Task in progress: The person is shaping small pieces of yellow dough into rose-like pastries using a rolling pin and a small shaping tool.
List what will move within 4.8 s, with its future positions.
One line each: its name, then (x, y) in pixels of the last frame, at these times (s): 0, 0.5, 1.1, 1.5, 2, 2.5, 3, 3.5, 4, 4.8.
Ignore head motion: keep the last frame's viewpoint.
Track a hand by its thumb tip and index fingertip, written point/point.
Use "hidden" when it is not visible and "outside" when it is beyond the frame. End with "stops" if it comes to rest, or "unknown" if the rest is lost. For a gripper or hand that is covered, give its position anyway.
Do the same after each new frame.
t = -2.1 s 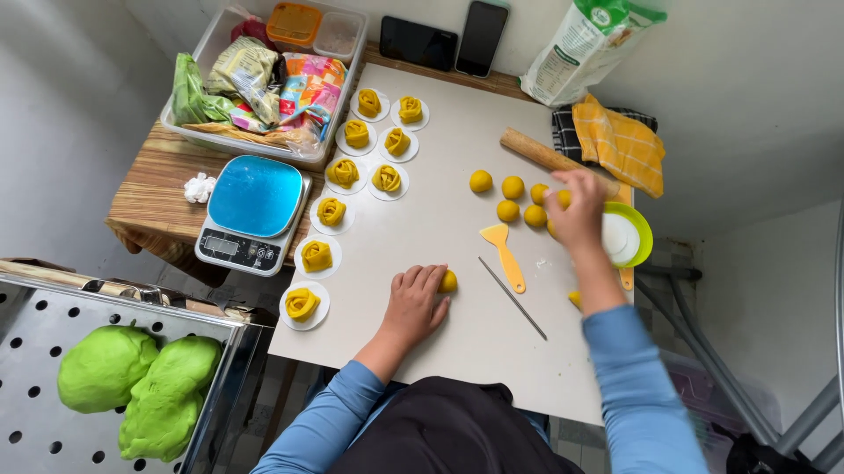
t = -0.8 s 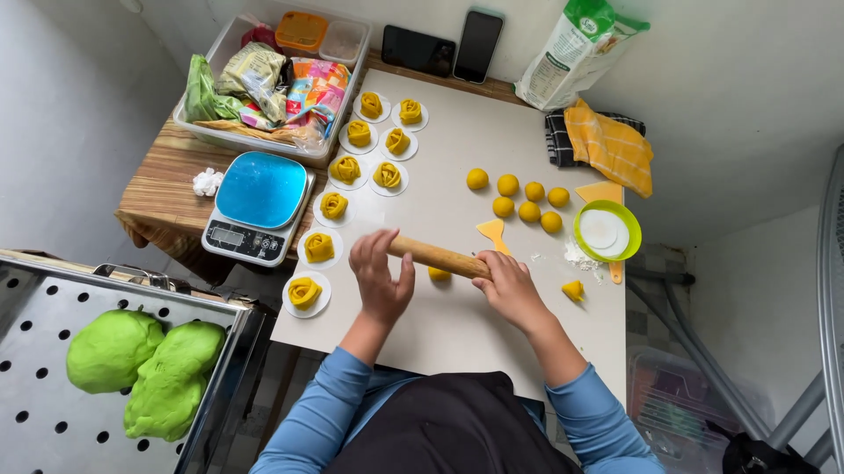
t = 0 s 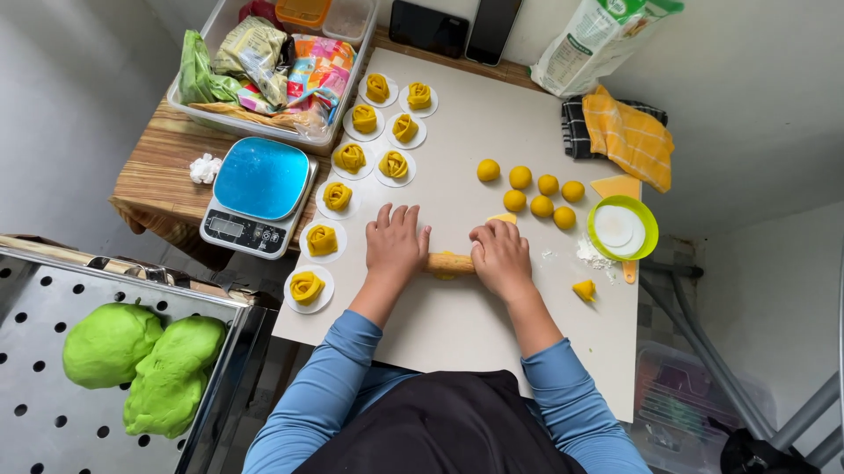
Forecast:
wooden rolling pin: (448, 263) (447, 264) (448, 273) (447, 274) (447, 257) (445, 242) (445, 249) (447, 262) (448, 280) (524, 281)
left hand: (428, 227)/(415, 210) (425, 232)/(415, 215) (427, 253)/(419, 235) (429, 254)/(418, 227) (440, 232)/(414, 197) (434, 201)/(403, 166) (431, 214)/(405, 182) (431, 241)/(414, 206) (428, 260)/(417, 232) (453, 257)/(451, 249)
right hand: (478, 246)/(475, 240) (477, 247)/(473, 225) (473, 265)/(469, 239) (468, 268)/(473, 239) (456, 235)/(477, 198) (457, 202)/(479, 167) (460, 222)/(475, 190) (464, 247)/(470, 218) (466, 297)/(465, 270) (491, 318)/(508, 301)

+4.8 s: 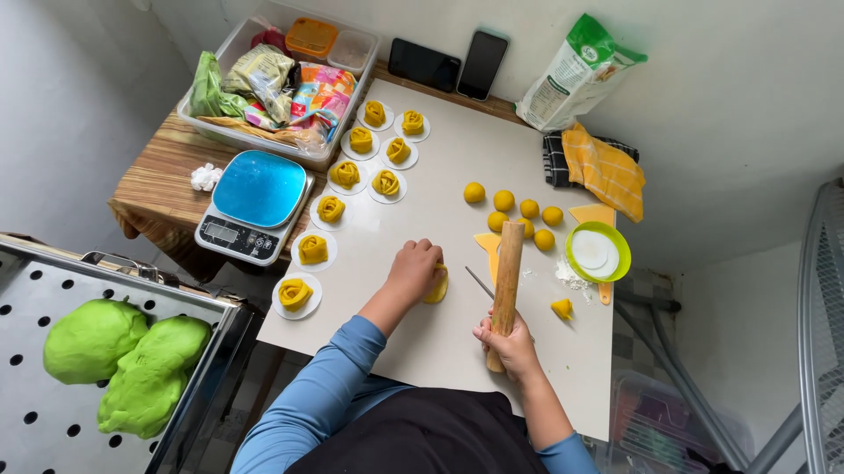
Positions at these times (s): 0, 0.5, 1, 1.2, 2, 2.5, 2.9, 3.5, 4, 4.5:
wooden rolling pin: (505, 295) (509, 295) (464, 270) (427, 268) (422, 269) (418, 281) (419, 285) (435, 262) (440, 254) (428, 271)
yellow dough piece: (435, 283) (427, 275) stops
left hand: (438, 271)/(437, 264) (420, 271)/(403, 241) (401, 249)/(392, 228) (412, 218)/(404, 197) (413, 233)/(407, 214) (397, 257)/(396, 228) (398, 262)/(395, 230) (425, 225)/(420, 193) (433, 212)/(421, 179) (413, 244)/(408, 211)
right hand: (473, 330)/(490, 315) (479, 330)/(494, 313) (471, 317)/(471, 291) (450, 295)/(448, 275) (436, 267)/(449, 252) (427, 298)/(443, 266) (422, 306)/(444, 268) (452, 252)/(470, 227) (463, 236)/(482, 207) (442, 272)/(448, 247)

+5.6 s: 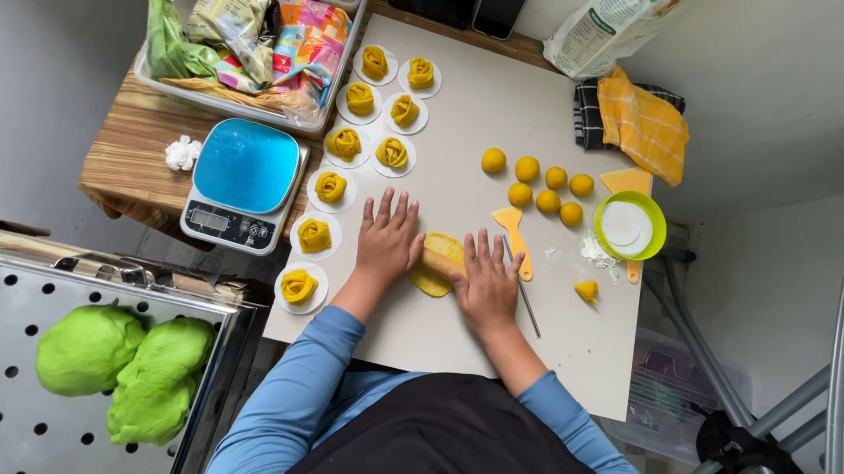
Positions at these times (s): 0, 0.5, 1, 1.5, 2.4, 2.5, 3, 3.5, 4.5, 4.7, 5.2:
wooden rolling pin: (439, 262) (455, 241) (445, 267) (472, 271) (540, 277) (540, 276) (533, 274) (525, 270) stops
yellow dough piece: (437, 265) (436, 266) (440, 265) (436, 270) (465, 286) (467, 275) (432, 269) (431, 267) (443, 262) stops
left hand: (425, 234)/(417, 203) (447, 197)/(431, 157) (426, 250)/(418, 213) (405, 255)/(393, 224) (461, 269)/(463, 262) (454, 263)/(455, 249) (430, 289)/(400, 246) (433, 290)/(399, 237) (457, 277)/(457, 236) (460, 281)/(461, 249) (456, 281)/(457, 250)
right hand: (449, 275)/(467, 237) (478, 219)/(494, 184) (458, 274)/(465, 241) (490, 309)/(502, 282) (539, 315)/(543, 289) (539, 315)/(543, 289) (535, 311)/(539, 286) (530, 310)/(539, 284) stops

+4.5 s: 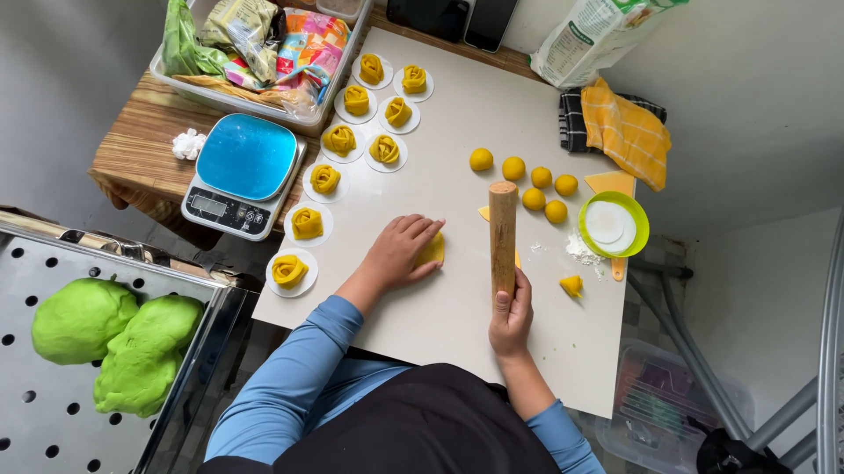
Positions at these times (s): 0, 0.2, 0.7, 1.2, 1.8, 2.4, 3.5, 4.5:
wooden rolling pin: (502, 253) (503, 252) (502, 254) (420, 241) (413, 233) (414, 233) (422, 270) (413, 236)
yellow dough piece: (427, 249) (429, 252) (427, 253) (415, 254) stops
left hand: (441, 263)/(441, 224) (443, 267)/(446, 237) (440, 268)/(443, 240) (389, 228)/(383, 197) (380, 209)/(392, 172) (383, 200)/(373, 170) (387, 264)/(382, 227) (389, 224)/(375, 191)
right hand: (506, 292)/(516, 268) (507, 293)/(515, 268) (504, 293)/(514, 269) (446, 265)/(447, 234) (407, 190)/(413, 165) (401, 200)/(411, 164) (405, 264)/(412, 226) (423, 218)/(438, 184)

